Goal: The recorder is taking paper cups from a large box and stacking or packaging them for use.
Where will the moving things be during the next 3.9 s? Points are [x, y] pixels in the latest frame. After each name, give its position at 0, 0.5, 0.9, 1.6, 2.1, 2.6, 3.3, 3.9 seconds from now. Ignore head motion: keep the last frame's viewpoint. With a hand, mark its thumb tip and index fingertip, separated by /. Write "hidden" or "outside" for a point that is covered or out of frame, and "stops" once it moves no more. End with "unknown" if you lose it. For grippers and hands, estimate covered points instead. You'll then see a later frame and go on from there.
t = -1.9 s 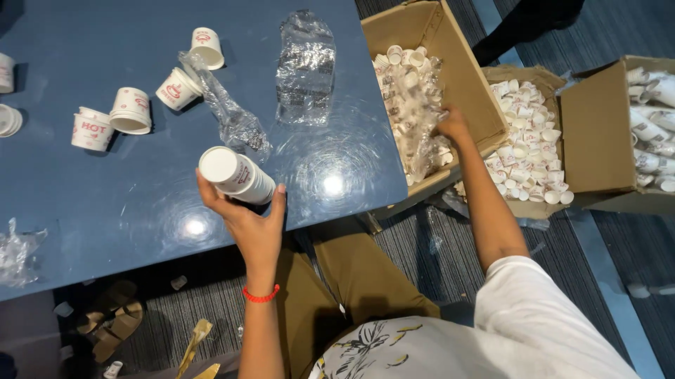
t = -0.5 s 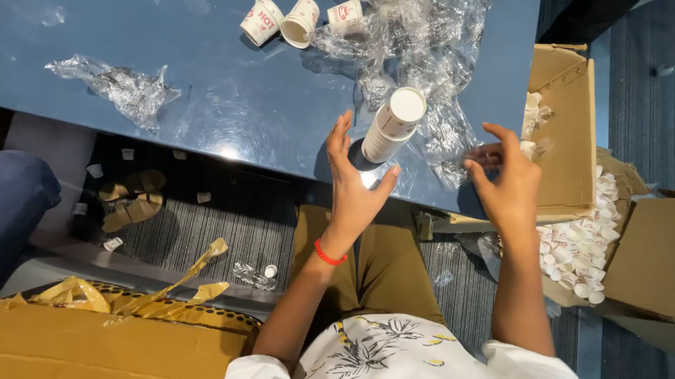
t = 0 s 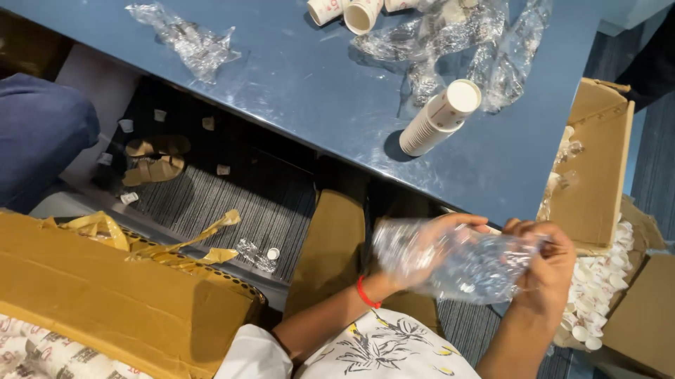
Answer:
tall stack of paper cups: [438, 119] [438, 119] [438, 119] [443, 120] [470, 142] [451, 181] [480, 174] [458, 143]
clear printed plastic sleeve: [459, 261] [482, 285] [497, 250] [463, 100] [473, 124] [460, 190] [479, 175] [457, 144]
left hand: [465, 235]/[477, 225] [464, 248]/[453, 235] [431, 205]/[414, 173] [404, 146]/[414, 123] [455, 205]/[435, 174] [490, 231]/[483, 210] [482, 192]/[495, 171] [366, 141]/[342, 114]
right hand: [526, 247]/[527, 238] [483, 232]/[484, 229] [513, 218]/[524, 197] [456, 145]/[457, 137] [468, 183]/[480, 173] [496, 200]/[511, 206] [464, 205]/[483, 189] [465, 160]/[532, 140]

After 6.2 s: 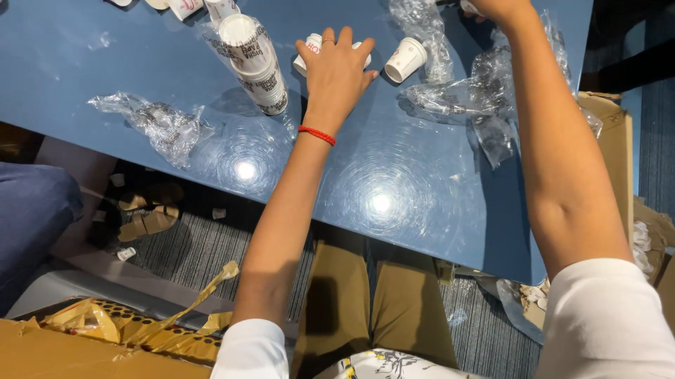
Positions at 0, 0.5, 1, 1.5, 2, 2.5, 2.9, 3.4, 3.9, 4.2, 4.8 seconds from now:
white HOT paper cup: [309, 55] [307, 56] [321, 68] [306, 143] [357, 252] [392, 285] [365, 347] [356, 360] [363, 346] [340, 336] [360, 330]
white paper cup with red print: [356, 56] [354, 48] [364, 66] [351, 135] [388, 228] [399, 251] [391, 280] stops
white paper cup with red print: [405, 59] [405, 59] [405, 59] [372, 77] [425, 181] [433, 203] [443, 263] [410, 301] [405, 339] [383, 320] [422, 302]
white paper cup with red print: hidden hidden hidden [385, 101] [443, 216] [444, 234] [478, 297] [462, 286] [423, 285] [422, 241] [402, 236]
left hand: [373, 72]/[367, 44] [364, 63]/[361, 33] [374, 76]/[358, 49] [362, 137]/[343, 112] [389, 224]/[363, 199] [409, 258]/[403, 226] [397, 309]/[387, 271] [375, 333]/[396, 295] [361, 313]/[401, 278] [334, 301]/[361, 272] [348, 293]/[377, 274]

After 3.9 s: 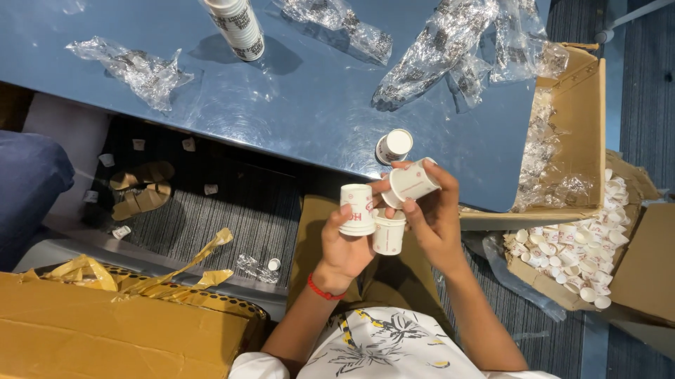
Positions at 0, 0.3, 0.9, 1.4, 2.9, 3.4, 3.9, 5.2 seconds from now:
white HOT paper cup: [356, 208] [333, 198] [354, 201] [371, 136] hidden hidden hidden hidden
white paper cup with red print: [388, 234] [370, 215] [406, 205] [411, 140] hidden hidden hidden hidden
white paper cup with red print: [411, 182] [413, 146] [393, 144] hidden hidden hidden hidden hidden
short stack of nested paper cups: hidden hidden hidden hidden hidden hidden [51, 370] outside
left hand: [348, 210]/[388, 186] [323, 198]/[350, 177] [336, 195]/[365, 182] [392, 147]/[366, 112] unknown
right hand: [409, 201]/[433, 166] [407, 161]/[430, 128] [385, 224]/[393, 207] [392, 156]/[415, 101] outside [77, 319]/[38, 301] [132, 367]/[90, 328] outside/[26, 370]

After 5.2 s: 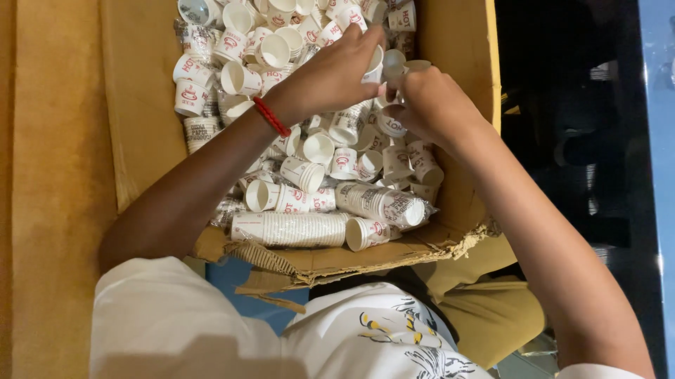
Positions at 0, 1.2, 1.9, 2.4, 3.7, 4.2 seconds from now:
short stack of nested paper cups: [371, 65] [391, 99] [431, 77] [435, 128] [299, 162] [277, 153]
left hand: [380, 94]/[376, 41] [390, 120]/[410, 81] [427, 90]/[449, 61] [427, 143]/[445, 125] [319, 174]/[292, 132] [299, 175]/[289, 115]
right hand: [388, 114]/[399, 97] [390, 111]/[404, 84] [416, 142]/[403, 137] [440, 166]/[439, 132] [383, 140]/[395, 139] [339, 151]/[340, 146]

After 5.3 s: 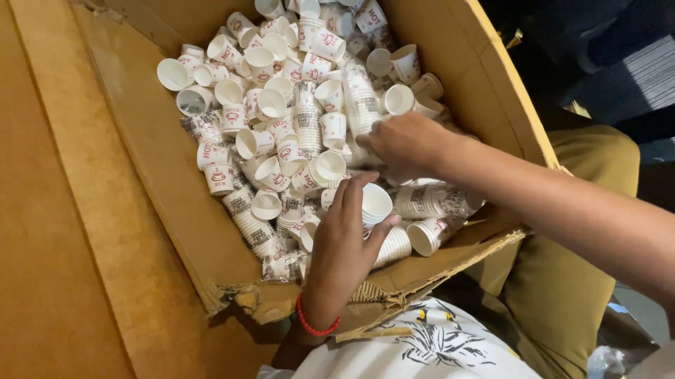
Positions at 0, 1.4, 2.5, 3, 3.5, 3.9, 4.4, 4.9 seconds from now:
short stack of nested paper cups: [371, 206] [342, 188] [365, 188] [369, 188] [373, 190] [366, 188] stops
left hand: [398, 217]/[373, 175] [374, 198]/[316, 155] [387, 200]/[344, 149] [391, 206]/[354, 155] [392, 205]/[356, 155] [385, 201]/[341, 153] stops
right hand: [386, 172]/[369, 145] [367, 197]/[353, 182] [379, 125]/[369, 118] [368, 126]/[379, 122] [377, 147]/[389, 109] [365, 143]/[349, 125] [392, 135]/[397, 129] [421, 165]/[418, 163]

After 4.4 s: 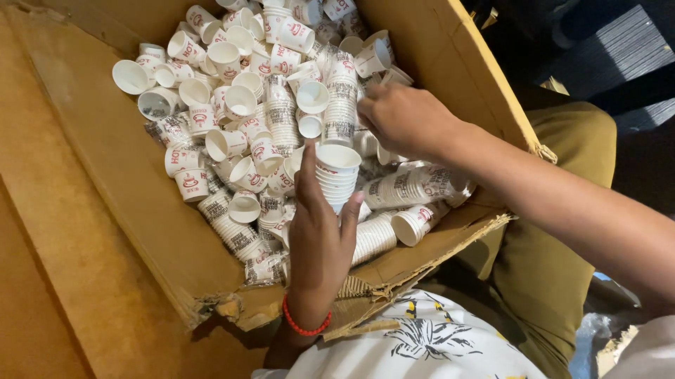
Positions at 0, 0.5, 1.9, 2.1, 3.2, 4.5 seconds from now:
short stack of nested paper cups: [336, 177] [335, 181] [332, 186] [333, 190] [343, 204] [334, 204]
left hand: [357, 190]/[301, 144] [359, 194]/[304, 147] [354, 195]/[311, 159] [359, 198]/[313, 161] [370, 199]/[334, 184] [358, 198]/[325, 186]
right hand: [363, 126]/[368, 120] [397, 155]/[394, 153] [398, 142]/[402, 135] [363, 129]/[384, 129] [405, 146]/[405, 135] [393, 115]/[381, 92]

